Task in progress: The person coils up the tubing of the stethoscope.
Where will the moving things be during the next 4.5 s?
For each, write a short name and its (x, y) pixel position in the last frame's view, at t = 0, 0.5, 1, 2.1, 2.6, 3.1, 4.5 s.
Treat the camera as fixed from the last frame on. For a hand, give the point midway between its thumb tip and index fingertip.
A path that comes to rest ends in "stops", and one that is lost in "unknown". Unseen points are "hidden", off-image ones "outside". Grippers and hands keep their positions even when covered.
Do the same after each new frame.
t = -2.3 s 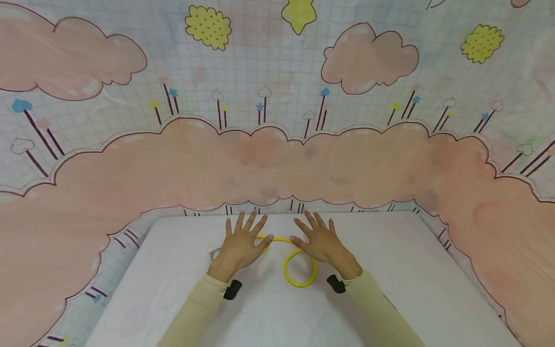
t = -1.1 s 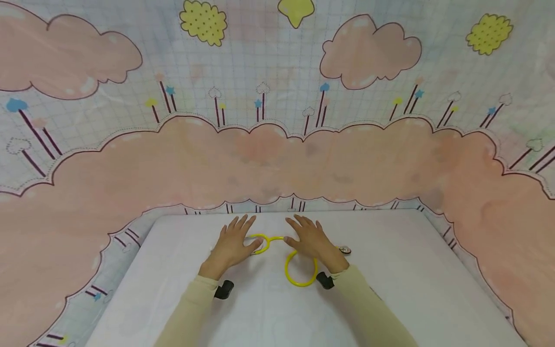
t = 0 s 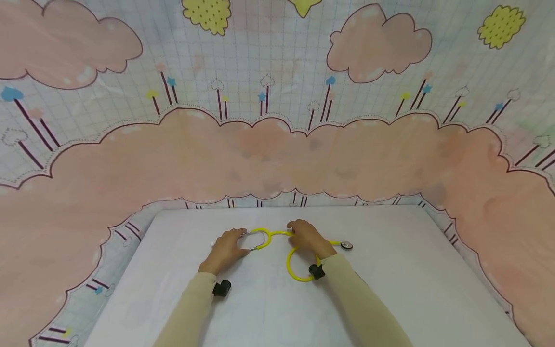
yellow stethoscope: (281, 233) (280, 232) (283, 226) (286, 212) (289, 200) (290, 198) (286, 204)
left hand: (242, 241) (240, 244) (242, 244) (249, 232) (251, 220) (254, 218) (256, 217)
right hand: (283, 234) (287, 235) (290, 226) (296, 215) (296, 207) (291, 210) (282, 221)

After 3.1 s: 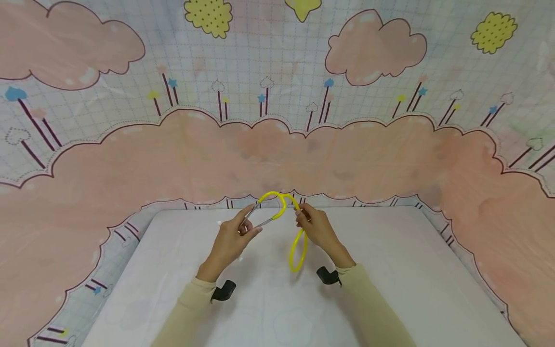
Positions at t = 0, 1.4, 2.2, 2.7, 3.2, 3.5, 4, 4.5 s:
yellow stethoscope: (289, 198) (285, 205) (277, 209) (280, 204) (270, 207) (272, 209) (277, 208) (287, 192)
right hand: (290, 210) (281, 222) (269, 239) (274, 235) (267, 239) (265, 242) (272, 234) (296, 205)

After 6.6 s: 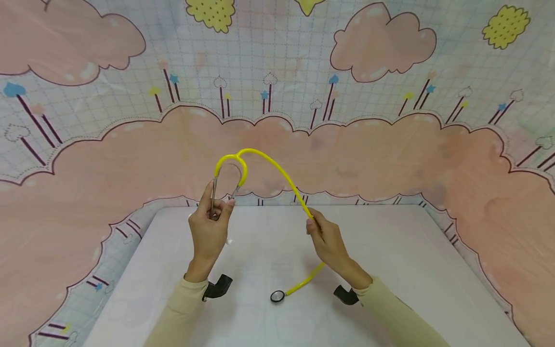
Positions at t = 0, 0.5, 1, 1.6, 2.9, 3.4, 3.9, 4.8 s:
yellow stethoscope: (260, 154) (281, 160) (299, 185) (305, 222) (297, 253) (292, 241) (284, 223) (271, 201)
left hand: (221, 191) (243, 199) (261, 208) (270, 230) (273, 250) (271, 240) (266, 233) (254, 216)
right hand: (299, 217) (297, 225) (282, 253) (284, 258) (303, 215) (297, 226) (291, 240) (294, 243)

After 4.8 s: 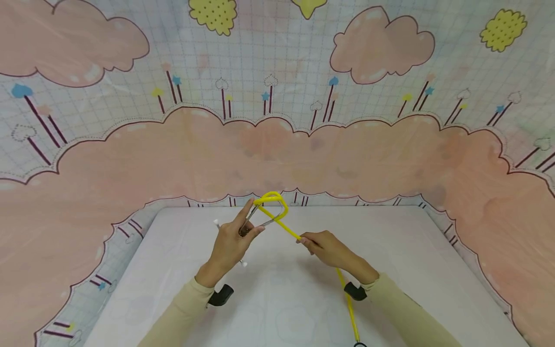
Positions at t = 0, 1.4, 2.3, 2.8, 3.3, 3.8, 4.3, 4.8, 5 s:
yellow stethoscope: (271, 201) (269, 199) (291, 218) (302, 235) (304, 236) (298, 225) (287, 212) (274, 202) (273, 202)
left hand: (253, 216) (255, 212) (273, 224) (285, 239) (287, 240) (283, 232) (270, 219) (259, 209) (256, 208)
right hand: (293, 243) (306, 237) (296, 213) (296, 212) (296, 210) (294, 219) (293, 231) stops

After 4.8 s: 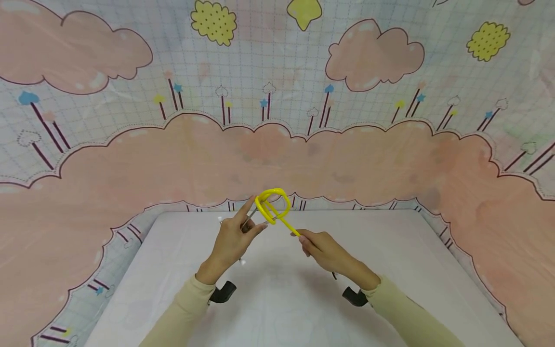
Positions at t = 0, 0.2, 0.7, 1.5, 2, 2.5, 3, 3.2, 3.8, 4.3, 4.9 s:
yellow stethoscope: (271, 205) (270, 205) (257, 200) (274, 213) (292, 231) (304, 246) (305, 250) (303, 246) (286, 227) (282, 221) (281, 221)
left hand: (257, 212) (254, 211) (242, 205) (260, 216) (276, 232) (287, 248) (290, 251) (288, 247) (273, 230) (268, 225) (267, 225)
right hand: (289, 238) (291, 237) (293, 247) (297, 237) (297, 229) (301, 224) (299, 224) (297, 224) (295, 229) (296, 228) (296, 236)

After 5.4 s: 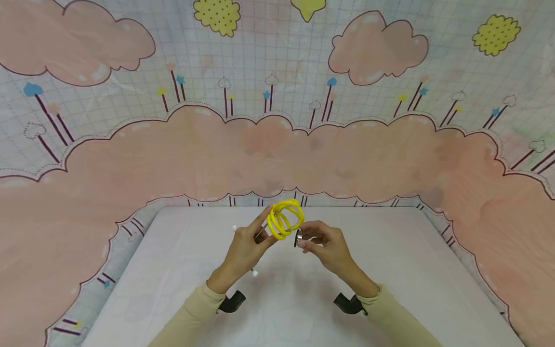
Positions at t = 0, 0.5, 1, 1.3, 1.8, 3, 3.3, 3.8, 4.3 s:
yellow stethoscope: (284, 220) (287, 225) (293, 227) (293, 229) (294, 231) (295, 226) (294, 227) stops
left hand: (270, 222) (274, 227) (278, 229) (279, 230) (280, 232) (281, 229) (281, 228) (279, 230) (278, 235)
right hand: (293, 237) (297, 234) (297, 219) (296, 219) (295, 223) (295, 216) (296, 216) stops

